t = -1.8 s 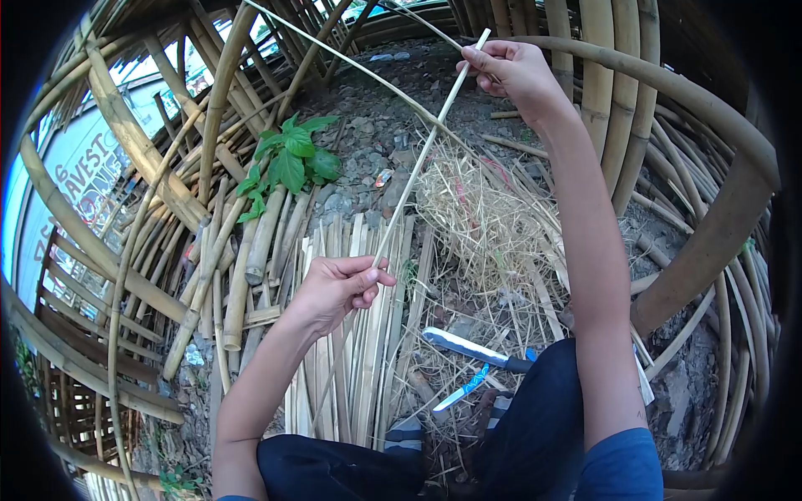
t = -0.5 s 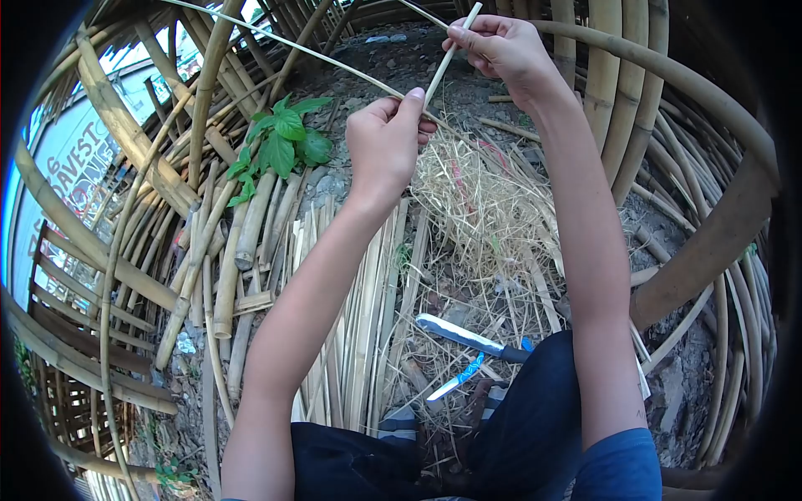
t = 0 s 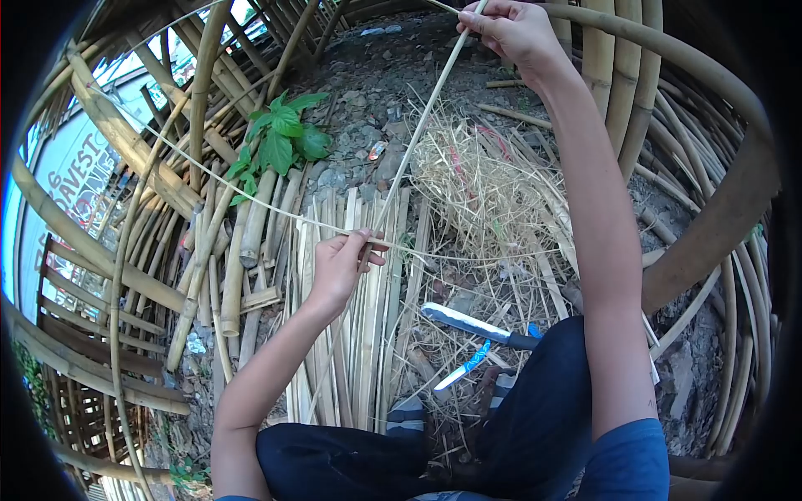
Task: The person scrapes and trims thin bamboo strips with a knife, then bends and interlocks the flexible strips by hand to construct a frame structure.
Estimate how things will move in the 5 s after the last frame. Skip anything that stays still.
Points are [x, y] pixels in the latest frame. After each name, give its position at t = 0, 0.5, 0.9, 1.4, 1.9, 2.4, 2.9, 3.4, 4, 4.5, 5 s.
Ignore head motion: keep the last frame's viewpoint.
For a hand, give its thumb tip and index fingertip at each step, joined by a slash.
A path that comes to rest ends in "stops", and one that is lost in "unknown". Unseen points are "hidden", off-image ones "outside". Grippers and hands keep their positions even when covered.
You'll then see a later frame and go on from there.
straight flat bamboo stick: [403, 165] [411, 164] [415, 160] [422, 154] [434, 156] [433, 160] [430, 163] [429, 195] [345, 192] [328, 147] [339, 133]
bowed thin bamboo strip frame: [291, 215] [288, 231] [290, 231] [294, 233] [300, 228] [305, 232] [306, 241] [321, 240] [264, 247] [252, 279] [236, 256]
left hand: [367, 229]/[380, 239] [371, 245]/[388, 254] [374, 248]/[391, 254] [376, 249]/[393, 257] [376, 249]/[392, 260] [382, 253]/[398, 263] [384, 254]/[397, 263] [389, 259]/[402, 276] [312, 254]/[330, 268] [342, 256]/[367, 257] [330, 250]/[352, 256]
right hand: [463, 16]/[466, 21] [462, 21]/[463, 24] [463, 21]/[466, 22] [469, 20]/[468, 22] [498, 28]/[496, 35] [491, 29]/[489, 37] [489, 29]/[486, 35] [499, 58]/[495, 64] [423, 20]/[427, 30] [271, 3]/outside outside

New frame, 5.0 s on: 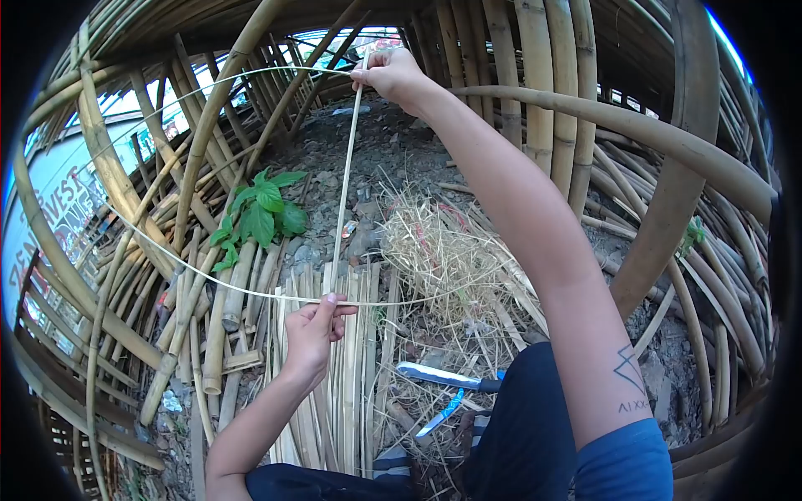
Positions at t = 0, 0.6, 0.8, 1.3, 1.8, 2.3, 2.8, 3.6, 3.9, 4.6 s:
straight flat bamboo stick: [342, 207] [394, 235] [397, 243] [396, 258] stops
bowed thin bamboo strip frame: [257, 294] [289, 318] [302, 316] [311, 314] [310, 311] [309, 312] [312, 315] [312, 314] [310, 319] [311, 321]
left hand: [333, 294]/[347, 302] [369, 330]/[374, 357] [373, 331]/[382, 345] [373, 328]/[384, 342] [368, 326]/[384, 339] [371, 327]/[385, 339] [371, 328]/[386, 340] [371, 330]/[387, 341] [373, 334]/[385, 343] [375, 337]/[387, 343]
right hand: [349, 76]/[355, 79] [420, 128]/[419, 131] [424, 138]/[424, 142] [421, 151]/[420, 157] [421, 153]/[421, 159] [422, 153]/[422, 158] [422, 155]/[421, 158] [425, 150]/[425, 155] stops

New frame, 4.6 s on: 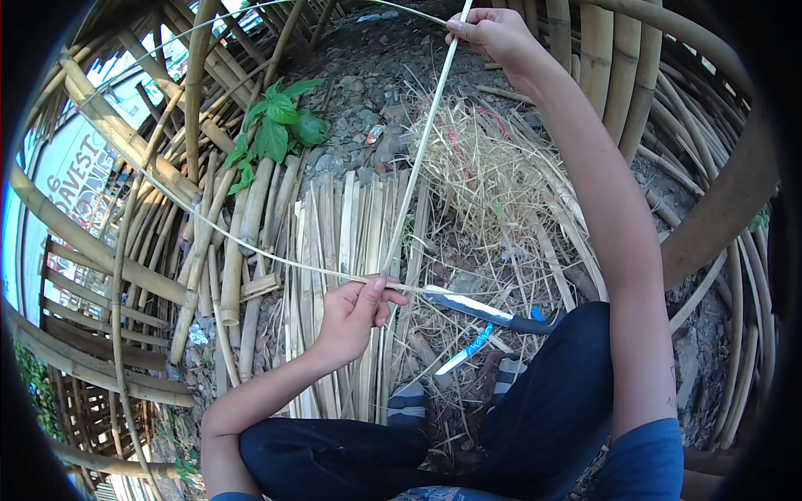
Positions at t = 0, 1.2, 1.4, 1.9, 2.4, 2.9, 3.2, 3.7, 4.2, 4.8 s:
bowed thin bamboo strip frame: [293, 263] [291, 265] [290, 265] [292, 265] [295, 265] [296, 266] [297, 267] [301, 276] stops
left hand: [380, 278]/[398, 284] [378, 278]/[398, 286] [378, 277]/[398, 285] [379, 278]/[399, 288] [381, 281]/[400, 288] [378, 281]/[401, 289] [376, 280]/[401, 289] [379, 287]/[401, 294] [382, 289]/[404, 295] [382, 288]/[408, 305]
right hand: [449, 26]/[450, 33] [445, 30]/[447, 41] [444, 31]/[446, 44] [447, 31]/[450, 44] [452, 34]/[458, 47] [452, 37]/[452, 46] stops

